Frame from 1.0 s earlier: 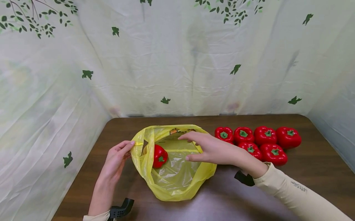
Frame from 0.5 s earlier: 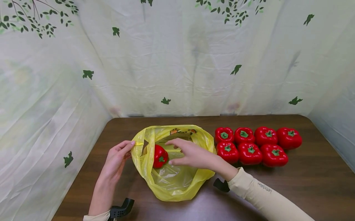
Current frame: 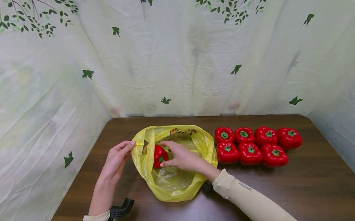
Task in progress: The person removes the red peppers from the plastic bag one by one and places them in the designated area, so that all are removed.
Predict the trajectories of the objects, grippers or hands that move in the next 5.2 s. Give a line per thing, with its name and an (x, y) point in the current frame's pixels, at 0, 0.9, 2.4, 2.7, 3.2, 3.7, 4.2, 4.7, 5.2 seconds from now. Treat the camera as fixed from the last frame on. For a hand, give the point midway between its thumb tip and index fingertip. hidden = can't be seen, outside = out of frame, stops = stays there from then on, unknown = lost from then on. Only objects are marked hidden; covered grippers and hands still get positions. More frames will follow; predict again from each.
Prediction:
red bell pepper: (160, 157) (160, 157) (170, 150) (175, 152) (181, 154) (194, 151) (217, 144) (241, 143) (270, 143)
right hand: (154, 154) (159, 152) (166, 151) (169, 151) (177, 153) (190, 150) (213, 143) (238, 142) (267, 142)

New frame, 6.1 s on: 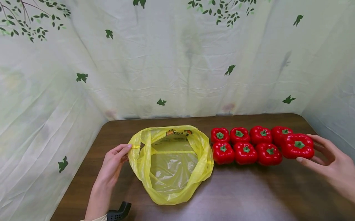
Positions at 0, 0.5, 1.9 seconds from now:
red bell pepper: (297, 146) (300, 156) (291, 155)
right hand: (296, 145) (300, 154) (289, 153)

